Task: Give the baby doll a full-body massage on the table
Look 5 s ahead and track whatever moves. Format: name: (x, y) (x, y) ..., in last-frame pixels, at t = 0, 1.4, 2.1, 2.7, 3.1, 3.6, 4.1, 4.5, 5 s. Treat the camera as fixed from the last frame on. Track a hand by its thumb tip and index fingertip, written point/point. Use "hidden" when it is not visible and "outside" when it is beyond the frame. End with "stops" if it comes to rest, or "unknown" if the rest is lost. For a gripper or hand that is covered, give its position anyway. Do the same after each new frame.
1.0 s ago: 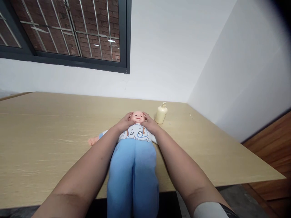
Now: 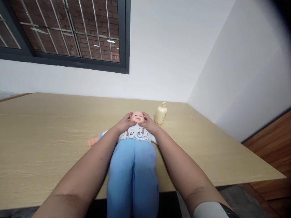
left hand: (137, 123)/(135, 113) (137, 123)/(135, 113) (135, 123)/(135, 113) (132, 120)/(130, 110) (140, 108)/(140, 104) (157, 98)/(160, 103) (146, 101)/(151, 104) (129, 112)/(133, 112) (127, 112)/(135, 114)
right hand: (138, 124)/(143, 112) (138, 124)/(143, 112) (141, 124)/(143, 113) (148, 116)/(146, 111) (165, 111)/(163, 100) (163, 112)/(162, 101) (163, 113)/(163, 102) (159, 111)/(163, 102) (124, 138)/(126, 120)

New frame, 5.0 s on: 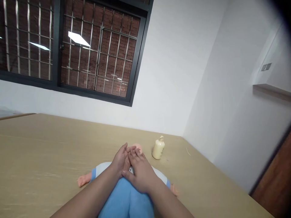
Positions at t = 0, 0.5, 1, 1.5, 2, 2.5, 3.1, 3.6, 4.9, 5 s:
baby doll in white top and blue pants: (128, 190) (128, 190) (128, 190) (128, 190) (128, 190) (128, 190) (128, 190) (128, 190) (132, 184) (132, 185)
left hand: (129, 143)/(136, 146) (130, 143)/(138, 147) (126, 142)/(137, 145) (125, 142)/(136, 145) (127, 143)/(138, 146) (124, 142)/(138, 146) (124, 142)/(137, 145) (124, 142)/(137, 145) (128, 154)/(130, 156) (130, 155)/(131, 157)
right hand: (123, 175)/(127, 153) (119, 185)/(126, 155) (116, 188)/(122, 159) (121, 184)/(126, 159) (121, 179)/(128, 155) (117, 196)/(124, 160) (121, 188)/(123, 163) (120, 185)/(127, 161) outside/(115, 217) outside/(114, 209)

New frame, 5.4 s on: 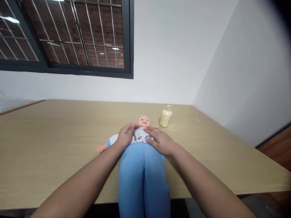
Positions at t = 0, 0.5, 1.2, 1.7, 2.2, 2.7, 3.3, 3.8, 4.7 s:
baby doll in white top and blue pants: (143, 150) (143, 146) (141, 145) (142, 146) (145, 144) (144, 144) (144, 143) (144, 145) (145, 146)
left hand: (135, 125)/(139, 127) (155, 157)/(164, 153) (135, 128)/(138, 128) (135, 129)/(138, 128) (152, 154)/(160, 153) (139, 130)/(141, 126) (137, 130)/(138, 128) (138, 130)/(140, 127) (146, 140)/(149, 131)
right hand: (147, 139)/(144, 129) (152, 131)/(149, 129) (139, 171)/(130, 164) (146, 140)/(143, 129) (154, 130)/(150, 126) (153, 131)/(150, 126) (140, 174)/(130, 159) (146, 143)/(143, 130) (153, 129)/(151, 128)

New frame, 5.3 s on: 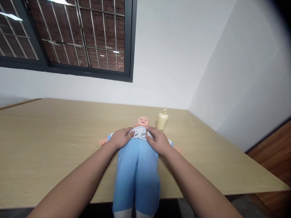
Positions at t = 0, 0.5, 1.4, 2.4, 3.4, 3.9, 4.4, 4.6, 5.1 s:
baby doll in white top and blue pants: (139, 146) (140, 145) (140, 146) (138, 140) (137, 134) stops
left hand: (134, 132)/(135, 129) (135, 131)/(135, 129) (128, 137)/(132, 132) (117, 135)/(114, 131) (109, 129)/(110, 128) (108, 128)/(109, 127) (109, 128)/(109, 129) (109, 129)/(110, 128) (112, 130)/(111, 129)
right hand: (147, 137)/(145, 130) (137, 159)/(130, 151) (153, 142)/(149, 130) (161, 141)/(165, 138) (165, 131)/(165, 130) unknown

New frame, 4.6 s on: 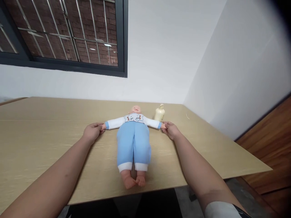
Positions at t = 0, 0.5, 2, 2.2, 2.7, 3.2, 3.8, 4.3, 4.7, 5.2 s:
right hand: (163, 124)/(163, 123) (158, 127)/(163, 126) (161, 124)/(161, 124) (162, 126)/(161, 123) (159, 127)/(160, 124) (161, 125)/(159, 124) (158, 128)/(158, 125) stops

